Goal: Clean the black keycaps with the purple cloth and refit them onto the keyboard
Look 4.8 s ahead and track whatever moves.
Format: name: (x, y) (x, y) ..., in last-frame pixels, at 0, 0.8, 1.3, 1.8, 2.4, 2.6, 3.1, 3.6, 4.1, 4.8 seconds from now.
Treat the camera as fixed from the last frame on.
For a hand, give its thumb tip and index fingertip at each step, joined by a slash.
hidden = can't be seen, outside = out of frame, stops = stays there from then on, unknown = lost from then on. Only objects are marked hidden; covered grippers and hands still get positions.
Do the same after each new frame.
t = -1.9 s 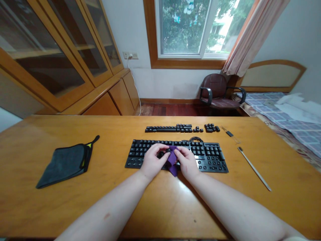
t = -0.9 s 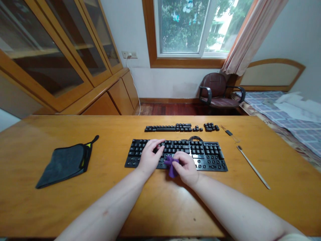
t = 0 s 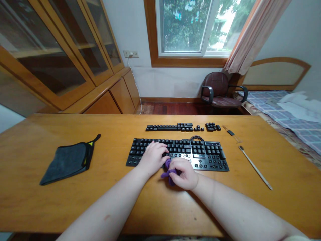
purple cloth: (169, 171) (168, 171) (168, 172) (168, 173) (169, 175) (173, 175) (176, 161) (176, 160) (174, 159) (174, 152)
black keycap: (179, 123) (179, 123) (179, 123) (179, 123) (179, 123) (179, 123) (179, 123) (177, 122) (176, 122) (170, 143)
left hand: (168, 157)/(169, 153) (168, 157)/(170, 153) (167, 153)/(170, 148) (168, 152)/(170, 141) (168, 152)/(173, 141) (168, 151)/(169, 140) (170, 151)/(167, 138) (178, 120)/(177, 122) (177, 123)/(177, 123) (170, 145)/(170, 139)
right hand: (170, 173)/(172, 177) (170, 173)/(170, 177) (169, 174)/(169, 177) (169, 174)/(168, 177) (171, 174)/(170, 176) (175, 171)/(176, 176) (179, 149)/(177, 153) (178, 150)/(177, 155) (177, 150)/(176, 155) (181, 145)/(177, 144)

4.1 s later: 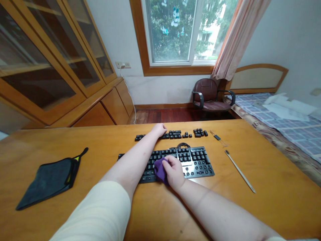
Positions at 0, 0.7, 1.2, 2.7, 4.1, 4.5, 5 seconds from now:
purple cloth: (160, 170) (161, 163) (160, 166) (160, 168) (160, 168) (161, 168) (163, 163)
black keycap: (166, 130) (156, 154) (158, 156) (159, 156) (160, 158) (161, 158) (159, 155)
left hand: (167, 131)/(167, 131) (156, 155)/(157, 149) (158, 159)/(158, 154) (160, 160)/(158, 155) (161, 160)/(159, 156) (160, 160)/(160, 156) (159, 159)/(158, 153)
right hand: (163, 161)/(163, 166) (167, 155)/(164, 153) (162, 159)/(159, 152) (162, 158)/(162, 157) (162, 159)/(159, 157) (164, 158)/(161, 158) (171, 154)/(164, 153)

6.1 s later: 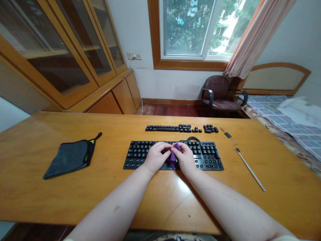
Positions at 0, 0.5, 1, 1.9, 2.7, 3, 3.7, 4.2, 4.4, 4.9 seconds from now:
purple cloth: (174, 155) (174, 156) (173, 156) (164, 169) (165, 170) (164, 170) (165, 171) (165, 171) (166, 172) (178, 155)
black keycap: (171, 147) (171, 145) (172, 146) (167, 152) (167, 152) (167, 152) (167, 153) hidden hidden hidden
left hand: (169, 150)/(173, 147) (171, 149)/(170, 145) (171, 149)/(176, 142) (169, 158)/(168, 155) (169, 158)/(169, 156) (169, 159)/(169, 155) (170, 157)/(169, 157) (169, 153)/(170, 140) stops
right hand: (172, 148)/(173, 145) (176, 145)/(174, 144) (174, 146)/(174, 145) (163, 179)/(159, 178) (162, 177)/(159, 177) (162, 178)/(159, 176) (162, 178)/(159, 176) (162, 176)/(159, 176) (163, 175)/(160, 174) (185, 143)/(182, 142)

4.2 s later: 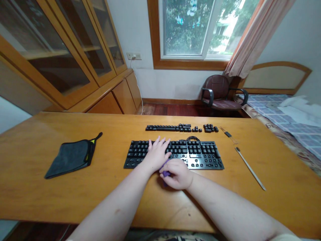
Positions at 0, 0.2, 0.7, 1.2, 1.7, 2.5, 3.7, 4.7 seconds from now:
purple cloth: (165, 171) (166, 171) (178, 155) (173, 156) stops
black keycap: (181, 125) (181, 125) (181, 125) (181, 125) (181, 125) (179, 122) (170, 149) (169, 148)
left hand: (169, 153)/(170, 140) (169, 153)/(171, 140) (170, 154)/(170, 142) (171, 130)/(172, 129) (179, 123)/(178, 124) (178, 121)/(177, 121) (169, 152)/(170, 150) (168, 151)/(169, 150)
right hand: (162, 176)/(159, 175) (163, 174)/(160, 174) (185, 142)/(182, 142) (178, 146)/(175, 146) (174, 148)/(172, 148) (174, 148)/(171, 148) (177, 146)/(173, 145) (177, 146)/(171, 149)

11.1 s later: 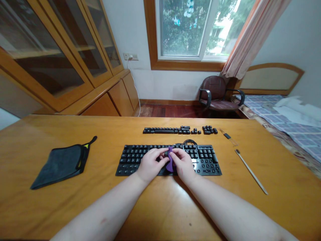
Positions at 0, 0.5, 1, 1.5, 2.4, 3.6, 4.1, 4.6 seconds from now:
purple cloth: (170, 161) (170, 161) (165, 185) (165, 192) stops
black keycap: (167, 154) (167, 154) (168, 154) (168, 160) (168, 162) (167, 162) (168, 162) hidden
left hand: (167, 157)/(168, 150) (167, 156)/(168, 151) (168, 157)/(170, 152) (168, 164)/(170, 160) (168, 163)/(172, 161) (168, 160)/(171, 158) (168, 162)/(172, 160) (166, 165)/(170, 163)
right hand: (170, 153)/(170, 152) (171, 153)/(171, 152) (164, 190)/(167, 194) (162, 198)/(164, 200) stops

